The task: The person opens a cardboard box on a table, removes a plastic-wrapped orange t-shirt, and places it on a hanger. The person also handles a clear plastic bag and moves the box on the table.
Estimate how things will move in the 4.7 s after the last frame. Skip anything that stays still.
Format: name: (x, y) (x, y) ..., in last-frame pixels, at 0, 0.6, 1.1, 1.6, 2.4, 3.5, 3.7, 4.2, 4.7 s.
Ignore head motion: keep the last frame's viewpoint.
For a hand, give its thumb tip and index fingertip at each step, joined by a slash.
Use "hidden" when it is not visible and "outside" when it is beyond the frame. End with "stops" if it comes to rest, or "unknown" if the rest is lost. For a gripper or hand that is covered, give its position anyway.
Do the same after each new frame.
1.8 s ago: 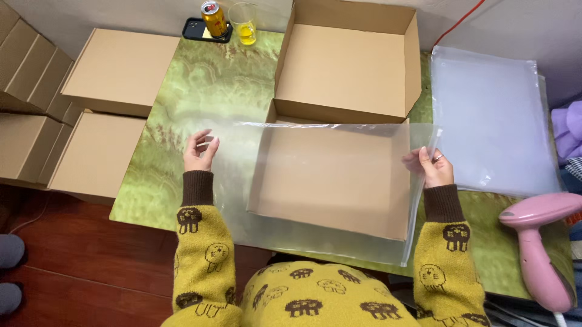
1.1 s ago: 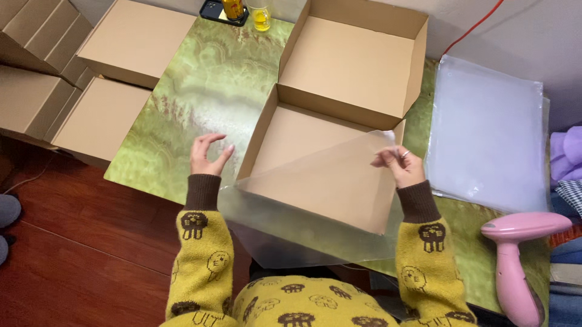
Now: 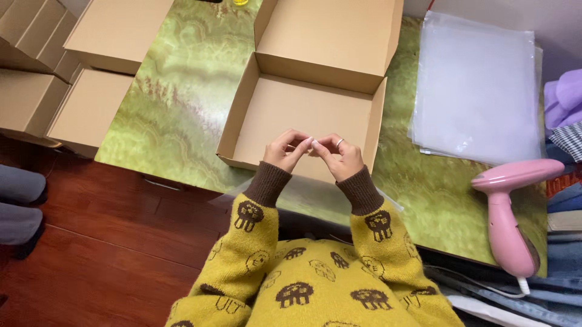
clear plastic zip bag: (307, 194) (308, 194) (305, 192) (308, 187) (319, 192) (369, 226) (399, 227) (467, 233) (477, 204)
left hand: (311, 141)/(311, 142) (289, 137)/(288, 141) (257, 136)/(257, 139) (261, 132)/(260, 135) (285, 110)/(284, 112) (355, 126)/(353, 127) (376, 132)/(374, 131) (431, 154)/(432, 150) (455, 146)/(455, 113)
right hand: (313, 147)/(313, 145) (312, 159)/(316, 161) (336, 173)/(339, 175) (357, 179)/(359, 181) (412, 211)/(416, 212) (509, 296)/(506, 296) (557, 302)/(552, 299) outside outside

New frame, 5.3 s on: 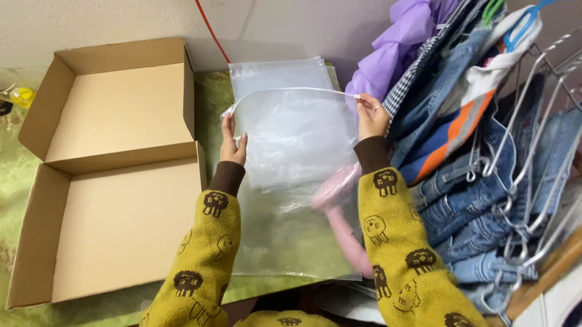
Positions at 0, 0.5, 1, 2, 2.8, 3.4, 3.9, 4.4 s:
clear plastic zip bag: (293, 182) (295, 137) (294, 116) (288, 122) stops
brown cardboard mailer box: (118, 168) (118, 168) (118, 168) (118, 168) (118, 168) (118, 168) (118, 168) (133, 168)
left hand: (246, 136)/(229, 114) (250, 99)/(238, 79) (251, 87)/(233, 67) (260, 105)/(250, 89) (121, 227)/(124, 218) outside/(10, 251) outside outside/(14, 144)
right hand: (358, 102)/(362, 91) (338, 73)/(339, 57) (322, 65)/(328, 37) (343, 86)/(348, 67) (304, 191)/(304, 175) (249, 201)/(248, 188) (184, 171)/(191, 157) (185, 179)/(197, 156)

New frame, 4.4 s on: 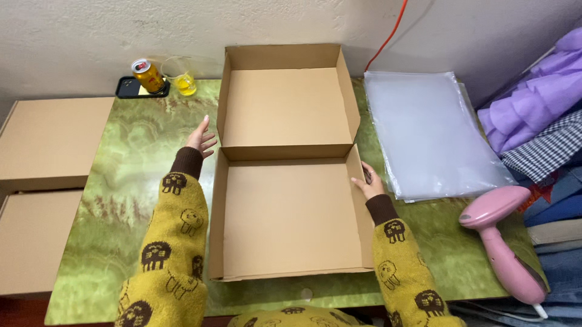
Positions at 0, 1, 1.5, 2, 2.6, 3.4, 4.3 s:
brown cardboard mailer box: (288, 162) (286, 157) (291, 161) (290, 170) (290, 202) (294, 183) (290, 162)
left hand: (211, 113)/(208, 128) (228, 133)/(210, 124) (225, 161)/(212, 135) (226, 170)/(215, 137) (204, 159)/(216, 167) (234, 159)/(227, 145) (211, 156)/(206, 143)
right hand: (349, 180)/(359, 159) (349, 175)/(358, 160) (411, 129)/(388, 111) (425, 148)/(397, 137) (373, 191)/(371, 172) (355, 168)/(359, 151) (369, 159)/(372, 142)

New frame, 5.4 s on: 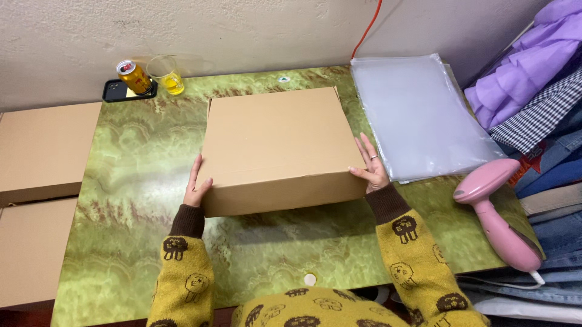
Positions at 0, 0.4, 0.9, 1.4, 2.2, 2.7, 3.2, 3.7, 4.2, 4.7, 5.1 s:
brown cardboard mailer box: (282, 150) (276, 148) (275, 146) (274, 148) (277, 150) (278, 150) (278, 151) (279, 157) (283, 160) (282, 153) (285, 171)
left hand: (214, 176)/(199, 152) (216, 171)/(199, 161) (212, 167)/(205, 168) (204, 168)/(203, 176) (212, 182)/(205, 182) (217, 182)/(212, 198) (216, 182)/(212, 196) (220, 197)/(208, 210) (224, 200)/(213, 208) (220, 198)/(208, 200) (218, 222)/(209, 223)
right hand: (352, 169)/(366, 135) (346, 168)/(357, 145) (342, 170)/(355, 155) (340, 172)/(355, 161) (336, 182)/(352, 179) (337, 183)/(354, 178) (338, 183)/(355, 173) (342, 190)/(361, 178) (348, 201)/(368, 186) (344, 195)/(360, 182) (348, 211)/(364, 200)

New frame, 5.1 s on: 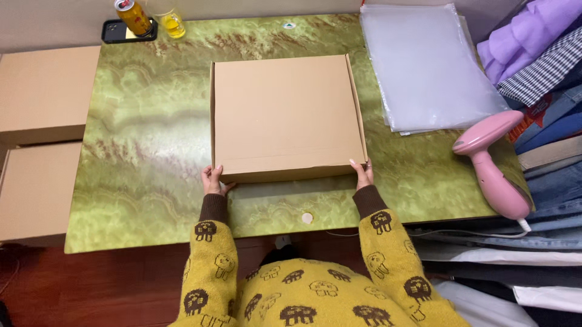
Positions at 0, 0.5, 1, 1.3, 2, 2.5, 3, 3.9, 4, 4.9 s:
brown cardboard mailer box: (287, 118) (285, 155) (271, 170) (239, 173) (135, 182) (91, 178) (65, 144) (31, 117) (27, 113) (10, 95)
left hand: (221, 162)/(212, 165) (223, 220)/(213, 217) (216, 249)/(205, 243) (181, 258)/(172, 252) (68, 279)/(68, 274) (14, 279)/(21, 271) outside outside outside outside
right hand: (348, 159)/(364, 150) (358, 198)/(373, 186) (348, 203)/(362, 192) (316, 209)/(331, 195) (205, 198)/(220, 186) (158, 180)/(180, 165) (130, 149)/(146, 140) (92, 121)/(109, 115) (85, 122)/(105, 116) (53, 119)/(74, 114)

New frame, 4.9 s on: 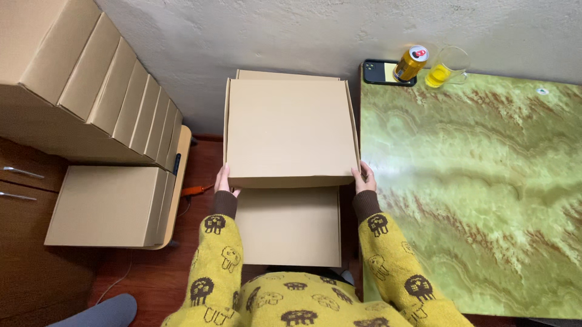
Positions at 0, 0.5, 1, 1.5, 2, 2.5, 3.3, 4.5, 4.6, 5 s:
brown cardboard mailer box: (290, 131) (286, 119) (287, 108) (289, 96) (288, 94) (285, 116) stops
left hand: (229, 164)/(225, 167) (235, 155)/(219, 164) (236, 142)/(220, 152) (239, 129)/(221, 141) (241, 128)/(222, 137) (226, 175)/(223, 178) (218, 236)/(222, 233) (229, 227)/(222, 227) (230, 224)/(225, 227) (227, 222)/(226, 225)
right hand: (352, 169)/(362, 163) (341, 176)/(352, 157) (344, 160)/(351, 154) (343, 147)/(350, 139) (341, 145)/(349, 138) (345, 179)/(347, 172) (340, 234)/(339, 226) (303, 251)/(312, 233) stops

